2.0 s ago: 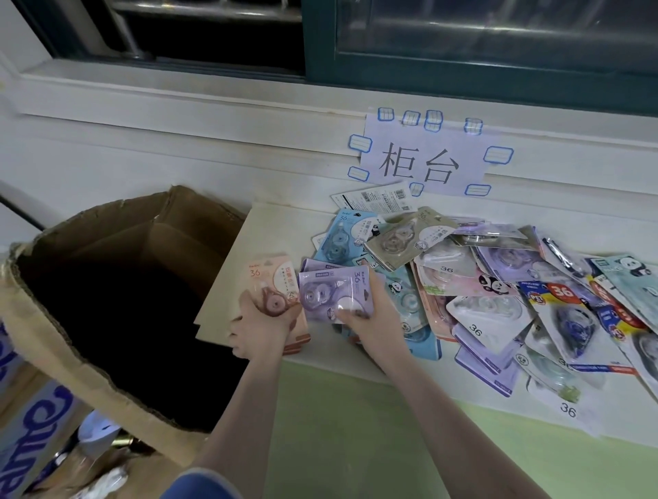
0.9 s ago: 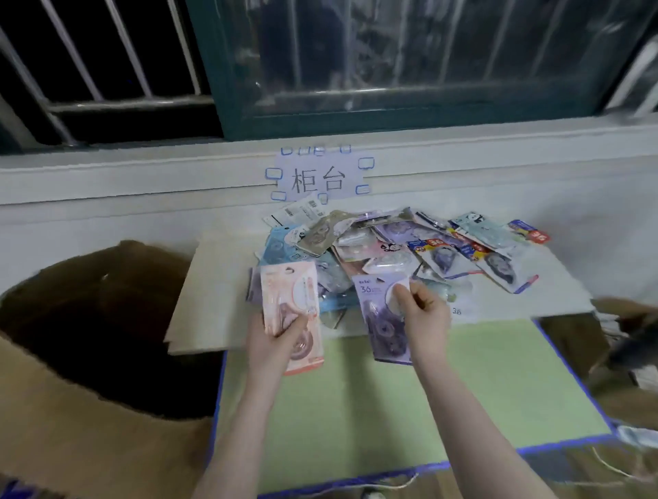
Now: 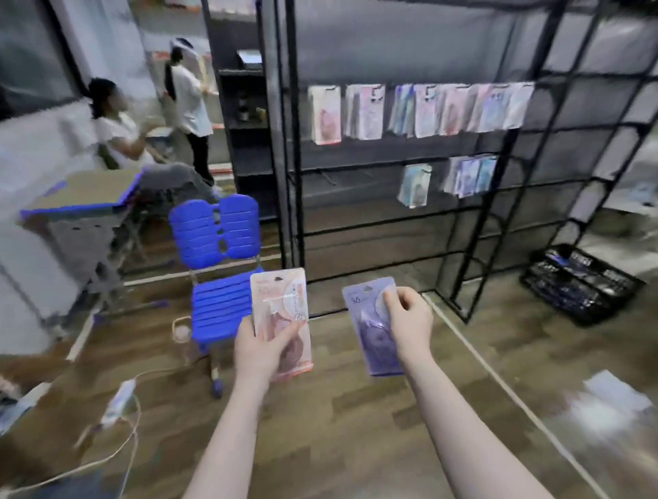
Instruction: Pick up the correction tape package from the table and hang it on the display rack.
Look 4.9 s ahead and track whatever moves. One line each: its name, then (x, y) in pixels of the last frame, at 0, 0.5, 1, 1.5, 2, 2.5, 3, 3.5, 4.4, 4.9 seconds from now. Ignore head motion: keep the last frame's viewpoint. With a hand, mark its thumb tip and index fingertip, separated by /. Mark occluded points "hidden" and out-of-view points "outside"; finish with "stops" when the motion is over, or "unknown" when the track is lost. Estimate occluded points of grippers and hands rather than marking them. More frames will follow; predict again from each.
purple correction tape package: (376, 326) (484, 241) (456, 177) (457, 154) (446, 156) (451, 147) (458, 142) (458, 142) hidden hidden
peach correction tape package: (283, 322) (407, 254) (402, 211) (406, 200) (400, 202) (401, 198) (411, 195) (428, 191) (424, 184) (424, 183)
peach correction tape package: hidden hidden hidden hidden hidden hidden (379, 215) (382, 225) (370, 228) (353, 226)
left hand: (301, 322)/(274, 318) (424, 250)/(407, 239) (417, 202)/(405, 195) (428, 188)/(411, 186) (418, 193)/(406, 187) (417, 189)/(405, 182) (424, 186)/(414, 179) (410, 186)/(409, 187) (395, 182)/(396, 184) (365, 182)/(370, 181)
right hand: (389, 291)/(390, 306) (494, 239)/(492, 246) (460, 185)/(458, 191) (442, 171)/(446, 171) (431, 172)/(430, 174) (431, 158)/(428, 157) (426, 169)/(431, 166) (437, 172)/(437, 171) (422, 164)/(418, 164) (397, 181)/(396, 178)

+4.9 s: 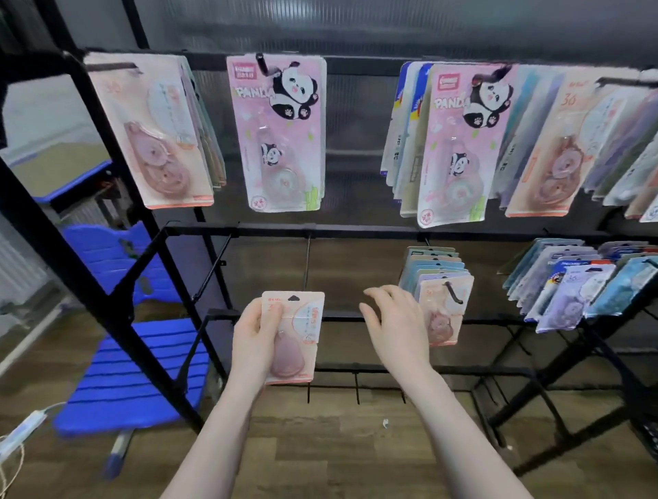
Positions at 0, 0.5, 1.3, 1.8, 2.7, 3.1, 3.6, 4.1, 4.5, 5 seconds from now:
peach correction tape package: (291, 337) (304, 335) (305, 271) stops
left hand: (276, 303)/(284, 306) (290, 306)/(296, 307) (277, 283)/(254, 265) outside unknown
right hand: (365, 306)/(367, 295) (377, 329)/(383, 318) (359, 330)/(367, 308) outside/(97, 438) unknown

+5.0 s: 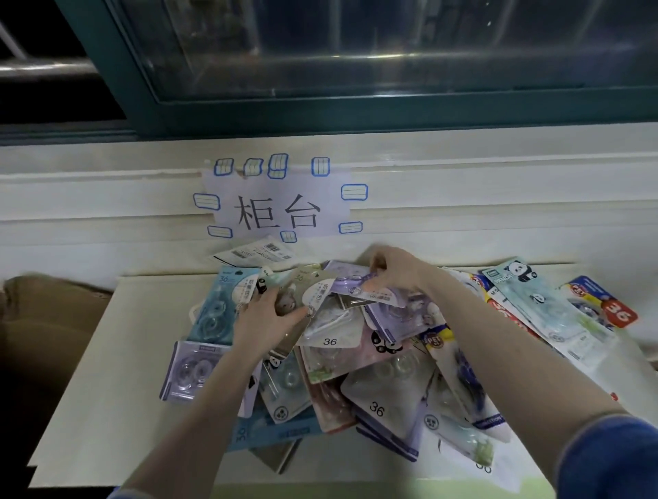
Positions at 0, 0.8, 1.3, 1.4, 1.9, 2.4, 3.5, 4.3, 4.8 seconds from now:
olive correction tape package: (300, 301) (298, 304) (290, 352) (299, 383) outside hidden hidden hidden hidden
olive correction tape package: hidden hidden (469, 424) (473, 451) outside hidden hidden hidden hidden
purple correction tape package: (362, 283) (383, 282) (459, 330) (471, 358) outside hidden hidden hidden hidden
left hand: (308, 307)/(280, 289) (308, 310)/(276, 293) (295, 333)/(260, 332) (304, 355)/(268, 355) outside unknown
right hand: (365, 290)/(368, 273) (380, 297)/(390, 278) (443, 339)/(466, 313) (452, 370)/(473, 342) outside unknown

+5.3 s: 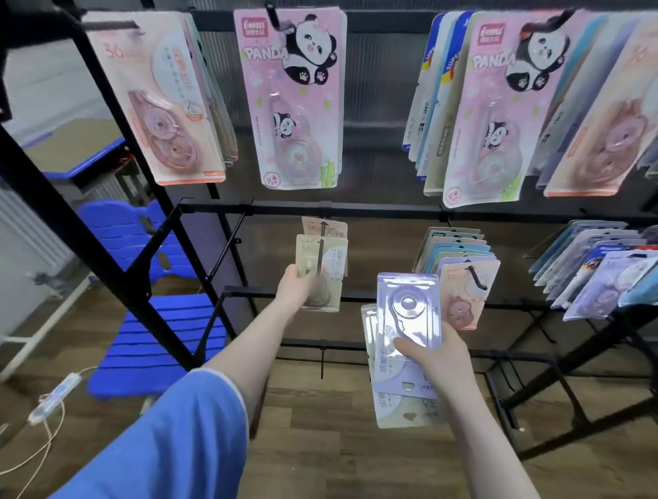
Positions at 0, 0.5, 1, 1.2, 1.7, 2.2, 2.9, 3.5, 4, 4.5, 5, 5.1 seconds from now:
olive correction tape package: (396, 399) (365, 339) (325, 318) (315, 311) (320, 315) (324, 314) (326, 270) (315, 247) stops
purple correction tape package: (408, 334) (406, 313) (366, 332) (375, 344) (398, 384) (414, 389) (407, 388) (289, 336) (263, 311) (264, 268) (302, 278) (302, 278)
left hand: (321, 264)/(311, 270) (291, 296)/(285, 294) (314, 359)/(313, 339) (283, 343)/(288, 336) (313, 282)/(314, 285) (307, 274)/(316, 270) (297, 251)/(294, 242) (242, 360)/(225, 318) (241, 367)/(227, 334) (241, 341)/(230, 312) (238, 386)/(207, 353) (224, 418)/(182, 385)
right hand: (395, 342)/(407, 318) (389, 312)/(397, 295) (353, 305)/(361, 291) (361, 323)/(367, 304) (404, 354)/(399, 330) (413, 353)/(409, 345) (379, 314)/(398, 321) (302, 269)/(312, 278) (314, 268)/(324, 281) (316, 244)/(317, 250) (307, 275)/(311, 259) (299, 311)/(301, 287)

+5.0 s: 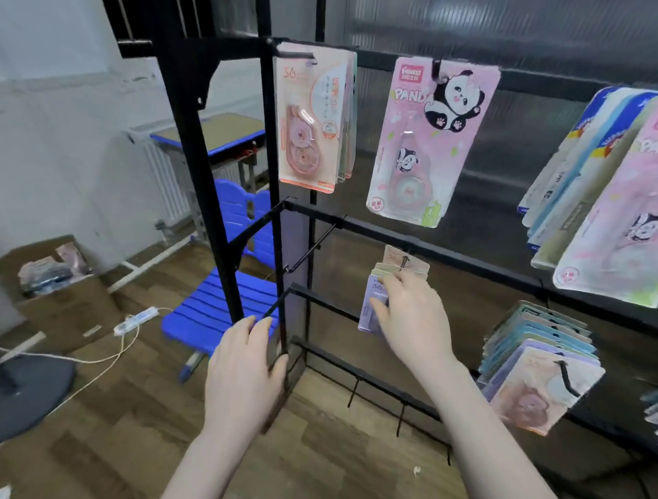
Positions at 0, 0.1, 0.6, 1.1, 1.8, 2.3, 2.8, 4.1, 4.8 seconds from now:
left hand: (280, 377)/(266, 336) (259, 400)/(238, 355) outside unknown
right hand: (376, 301)/(385, 287) (357, 331)/(367, 310) outside outside outside outside outside outside outside

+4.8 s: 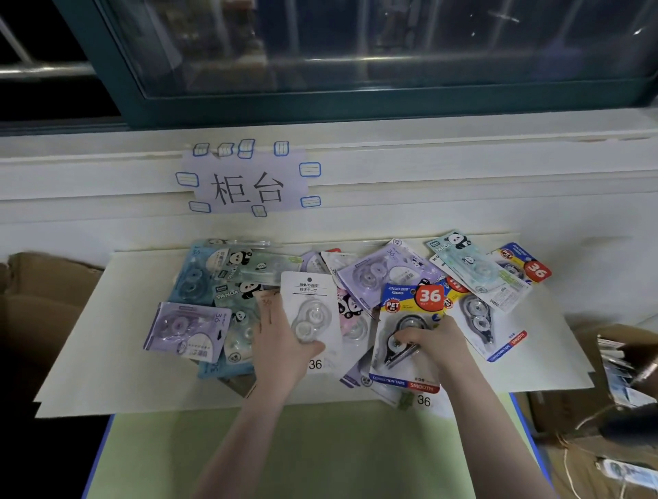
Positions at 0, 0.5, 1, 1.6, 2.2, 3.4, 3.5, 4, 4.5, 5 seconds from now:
white correction tape package: (311, 321) (323, 325) (333, 332) (339, 333) (299, 373) hidden hidden hidden hidden hidden
blue-red carded black correction tape package: (408, 335) (423, 353) (441, 372) (447, 369) (432, 373) hidden hidden hidden hidden hidden
left hand: (325, 348)/(283, 298) (347, 324)/(302, 304) (347, 354)/(302, 312) (353, 336)/(330, 312) (318, 376)/(306, 352) unknown
right hand: (388, 339)/(409, 331) (408, 347)/(420, 339) (430, 370)/(431, 356) (439, 367)/(437, 354) (424, 372)/(428, 350) unknown

